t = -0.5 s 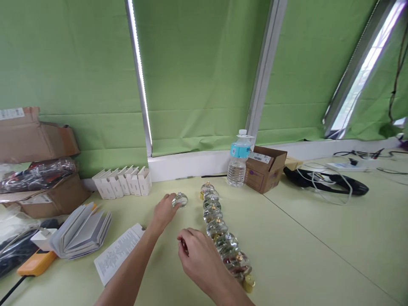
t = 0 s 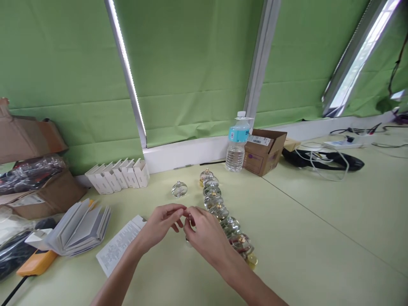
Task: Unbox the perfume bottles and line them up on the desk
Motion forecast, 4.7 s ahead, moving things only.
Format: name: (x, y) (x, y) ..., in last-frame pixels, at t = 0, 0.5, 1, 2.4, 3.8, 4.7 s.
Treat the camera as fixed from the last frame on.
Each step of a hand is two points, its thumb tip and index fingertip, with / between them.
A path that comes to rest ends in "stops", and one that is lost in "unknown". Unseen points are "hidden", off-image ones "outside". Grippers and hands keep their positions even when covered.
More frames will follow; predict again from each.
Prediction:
white perfume box with printed text: (120, 245) (120, 245) (120, 245) (120, 245) (120, 245) (142, 242)
small shiny bottle cap: (186, 240) (186, 240) hidden (184, 204) hidden (174, 201)
small perfume spray nozzle: (186, 213) (185, 215) (175, 201) (175, 201) hidden hidden
left hand: (184, 210)/(191, 213) (186, 216)/(190, 219) (182, 197)/(183, 199) (181, 201)/(179, 198) (177, 199)/(179, 198) (153, 254)/(153, 218)
right hand: (189, 221)/(185, 221) (186, 223)/(181, 218) (194, 229)/(188, 233) (182, 224)/(180, 224) (182, 218)/(181, 208) (162, 237)/(162, 229)

